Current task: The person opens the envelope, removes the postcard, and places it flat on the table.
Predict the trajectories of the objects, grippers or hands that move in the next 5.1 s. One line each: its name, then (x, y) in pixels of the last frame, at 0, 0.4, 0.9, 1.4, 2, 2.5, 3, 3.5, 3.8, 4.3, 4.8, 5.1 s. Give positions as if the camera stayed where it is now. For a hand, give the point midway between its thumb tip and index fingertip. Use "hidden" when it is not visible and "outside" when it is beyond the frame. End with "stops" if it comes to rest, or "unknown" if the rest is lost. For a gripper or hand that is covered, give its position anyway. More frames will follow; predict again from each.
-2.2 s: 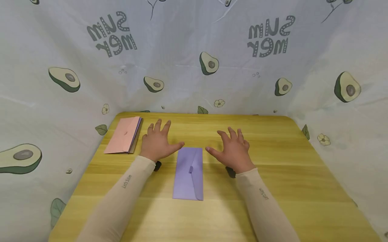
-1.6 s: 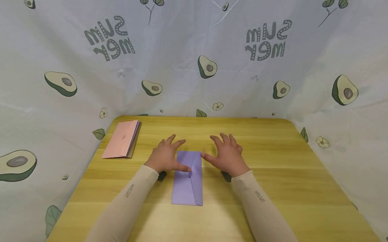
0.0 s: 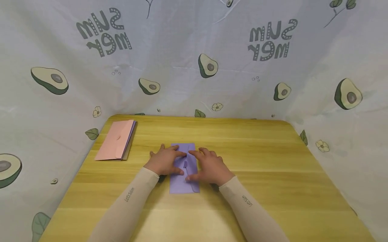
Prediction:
left hand: (191, 164) (193, 163) (191, 162) (192, 163) (191, 163) (191, 163) (192, 164) (197, 163) (201, 162) stops
right hand: (194, 165) (192, 165) (192, 165) (194, 164) (201, 161) (209, 162) (211, 165) (211, 166) (211, 166) (210, 166) stops

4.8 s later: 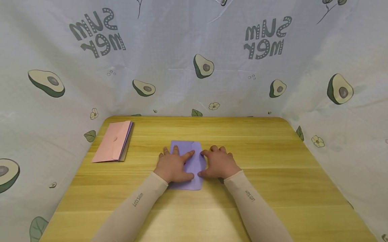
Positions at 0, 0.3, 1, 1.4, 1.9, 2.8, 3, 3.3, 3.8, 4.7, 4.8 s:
red postcard with bold Chinese characters: hidden hidden hidden hidden (190, 159) (193, 160) (195, 160) (197, 157) (205, 155) (214, 156) (214, 156)
left hand: (200, 163) (199, 164) (197, 163) (197, 164) (196, 164) (196, 163) (196, 163) (196, 164) (196, 165) (194, 168) (194, 168)
right hand: (207, 165) (207, 165) (202, 163) (203, 167) (203, 168) (203, 157) (205, 156) (209, 155) (216, 155) (227, 156) (227, 156)

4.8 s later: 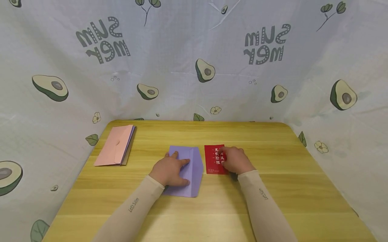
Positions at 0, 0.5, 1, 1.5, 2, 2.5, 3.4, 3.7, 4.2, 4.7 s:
purple envelope: (182, 171) (183, 171) (179, 171) (158, 151) (146, 141) (142, 139) (146, 140) stops
red postcard with bold Chinese characters: (216, 159) (216, 160) (213, 159) (193, 155) (178, 145) (173, 141) stops
left hand: (196, 172) (196, 175) (196, 190) (176, 169) (165, 155) (161, 153) (161, 150) (150, 139) (130, 139) (127, 142)
right hand: (229, 160) (228, 159) (222, 166) (200, 162) (184, 153) (178, 149) (178, 143) (186, 155) (198, 166) (199, 166)

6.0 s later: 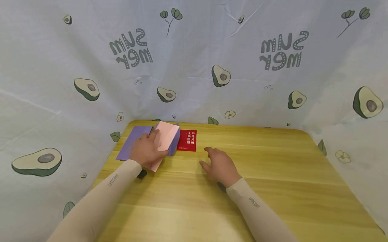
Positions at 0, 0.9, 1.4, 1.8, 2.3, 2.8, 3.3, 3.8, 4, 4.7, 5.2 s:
pink envelope: (161, 145) (190, 176) (194, 186) (195, 187) (195, 186) stops
left hand: (169, 141) (202, 173) (207, 185) (206, 187) (204, 188) stops
right hand: (210, 157) (212, 164) (214, 168) (212, 165) (212, 167) (204, 182) (203, 182) (203, 182) (203, 181) (210, 178) (219, 181)

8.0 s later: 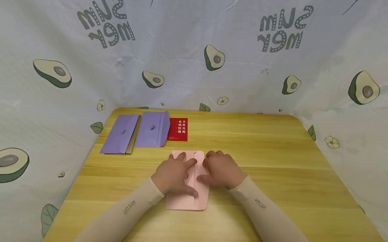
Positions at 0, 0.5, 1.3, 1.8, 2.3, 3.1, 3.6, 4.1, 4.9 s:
red postcard with small script text: hidden hidden hidden hidden (197, 183) (201, 180) (205, 179) (215, 178) (226, 180)
right hand: (210, 177) (208, 175) (209, 175) (208, 173) (206, 169) (212, 168) (220, 170) (230, 169) (237, 171)

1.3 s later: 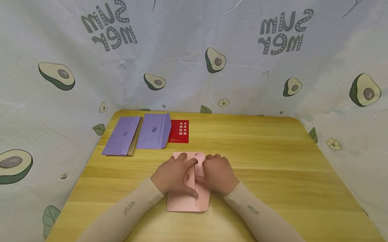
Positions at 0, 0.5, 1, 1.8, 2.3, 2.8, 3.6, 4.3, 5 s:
pink envelope: (187, 182) (187, 182) (187, 182) (186, 182) (186, 182) (186, 182) (187, 183) (188, 183) (197, 180)
red postcard with small script text: hidden hidden (198, 185) (202, 182) (206, 181) (216, 180) (227, 182) (227, 182) (235, 176)
left hand: (205, 180) (205, 181) (205, 181) (205, 181) (205, 181) (205, 182) (203, 185) (201, 187) (207, 208)
right hand: (210, 176) (209, 175) (207, 171) (213, 170) (221, 172) (231, 171) (238, 173) (235, 188) (241, 190)

